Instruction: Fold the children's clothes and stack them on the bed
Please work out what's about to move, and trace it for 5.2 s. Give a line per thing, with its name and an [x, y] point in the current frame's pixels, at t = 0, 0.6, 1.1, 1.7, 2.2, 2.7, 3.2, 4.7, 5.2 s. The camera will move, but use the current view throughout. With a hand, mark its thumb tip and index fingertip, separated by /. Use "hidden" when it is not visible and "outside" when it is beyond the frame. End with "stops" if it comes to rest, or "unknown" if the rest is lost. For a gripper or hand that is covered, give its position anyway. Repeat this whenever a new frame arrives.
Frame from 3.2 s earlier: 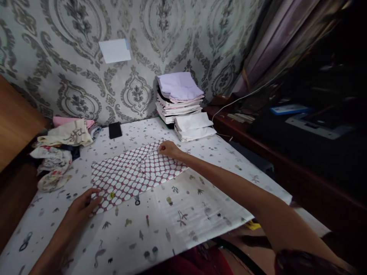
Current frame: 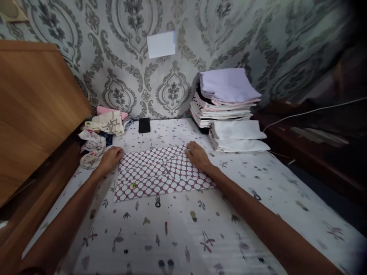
white shirt with red lattice pattern: [159, 171] [159, 171] [159, 171] [160, 169] [168, 168] [177, 169] [179, 169] [175, 168] [181, 169]
left hand: [123, 153]/[123, 152] [124, 152]/[125, 153] [122, 159]/[124, 153] [123, 155]/[122, 155] [131, 145]/[133, 140] [165, 149]/[164, 150] [156, 163]/[160, 161] [142, 160]/[141, 157] [165, 154]/[163, 151]
right hand: [186, 150]/[186, 145] [186, 150]/[186, 145] [178, 153]/[177, 147] [116, 199]/[112, 192] [137, 190]/[126, 181] [170, 194]/[161, 190] [167, 191]/[160, 187] [160, 154]/[159, 149] [182, 142]/[167, 140]

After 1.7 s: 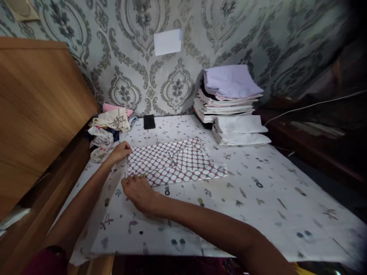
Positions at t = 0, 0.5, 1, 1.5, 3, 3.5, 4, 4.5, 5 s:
white shirt with red lattice pattern: [168, 162] [176, 160] [185, 161] [186, 161] [182, 160] [189, 161] [204, 158] [204, 159] [197, 160]
left hand: [131, 150]/[130, 149] [140, 140]/[141, 135] [171, 144]/[170, 144] [165, 156]/[168, 154] [151, 153]/[149, 151] [174, 146]/[171, 144] [207, 151]/[203, 143] [214, 157]/[208, 147] [194, 141]/[189, 135]
right hand: [129, 189]/[125, 183] [150, 179]/[138, 171] [179, 183]/[170, 180] [176, 180]/[170, 177] [167, 148]/[166, 143] [189, 136]/[174, 134] [217, 133]/[197, 133] [221, 133]/[212, 131] [206, 148]/[201, 143]

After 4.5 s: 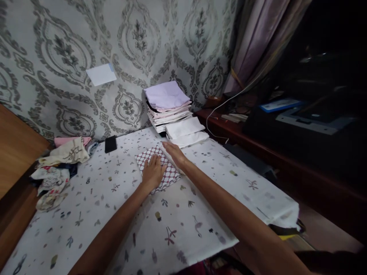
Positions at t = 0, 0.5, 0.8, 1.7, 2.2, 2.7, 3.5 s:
white shirt with red lattice pattern: [159, 168] [155, 171] [156, 170] [155, 172] [157, 170] [152, 174] [187, 130]
left hand: [165, 164]/[161, 156] [149, 154]/[146, 148] [137, 163]/[134, 160] [142, 212]/[150, 196] [148, 185]/[144, 190] [139, 180]/[136, 180] unknown
right hand: [163, 142]/[158, 142] [158, 157]/[154, 154] [156, 153]/[154, 148] [140, 163]/[138, 159] [150, 154]/[148, 152] [161, 157]/[161, 153] [203, 127]/[203, 122]

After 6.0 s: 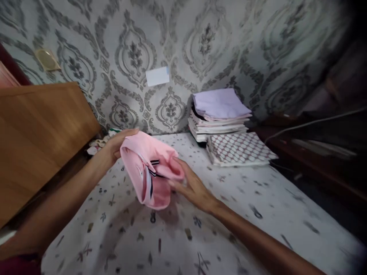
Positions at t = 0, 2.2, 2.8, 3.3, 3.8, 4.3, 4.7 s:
pink polo shirt: [150, 167] [89, 188] [159, 210] [159, 207] [162, 206] [159, 196] [157, 200]
left hand: [142, 133]/[139, 137] [19, 120]/[22, 113] [145, 172]/[148, 161] [117, 175]/[118, 175] [118, 163]/[118, 163] [120, 154]/[122, 152] [155, 156]/[160, 156]

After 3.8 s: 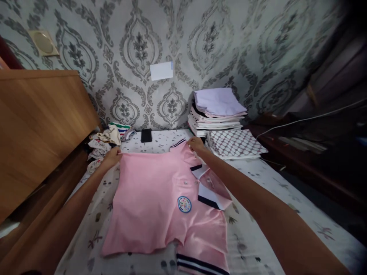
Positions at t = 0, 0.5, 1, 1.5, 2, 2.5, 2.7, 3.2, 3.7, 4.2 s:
pink polo shirt: [163, 199] [160, 188] [160, 192] [160, 187] [161, 189] [162, 187] [164, 187] [160, 180] [165, 186] [166, 186]
left hand: [122, 157]/[121, 156] [123, 148]/[124, 146] [159, 150]/[163, 150] [173, 138]/[172, 139] [179, 142]/[183, 140] [187, 142]/[190, 140] [183, 149]/[186, 147] [189, 200]/[194, 195] [212, 253]/[221, 250] [118, 226]/[119, 232]

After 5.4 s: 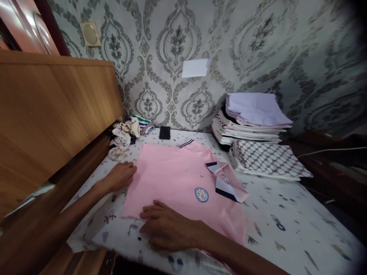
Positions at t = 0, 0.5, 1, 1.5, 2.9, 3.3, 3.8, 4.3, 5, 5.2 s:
pink polo shirt: [179, 187] [179, 187] [179, 187] [179, 187] [175, 191] [176, 190] [176, 187] [172, 194] stops
left hand: [133, 175]/[136, 176] [138, 158]/[142, 154] [146, 148]/[146, 143] [128, 190]/[134, 184] [148, 147]/[150, 145] [147, 144]/[146, 146] [146, 145]/[143, 147] [145, 159]/[144, 160] [144, 152]/[143, 152] [149, 156]/[149, 156]
right hand: [150, 246]/[140, 234] [139, 255]/[129, 247] [131, 257]/[121, 239] [168, 233]/[159, 227] [191, 140]/[193, 139] [202, 135]/[203, 136] [214, 142]/[220, 142] [227, 160]/[226, 166] [225, 160]/[223, 157] [211, 173]/[209, 168]

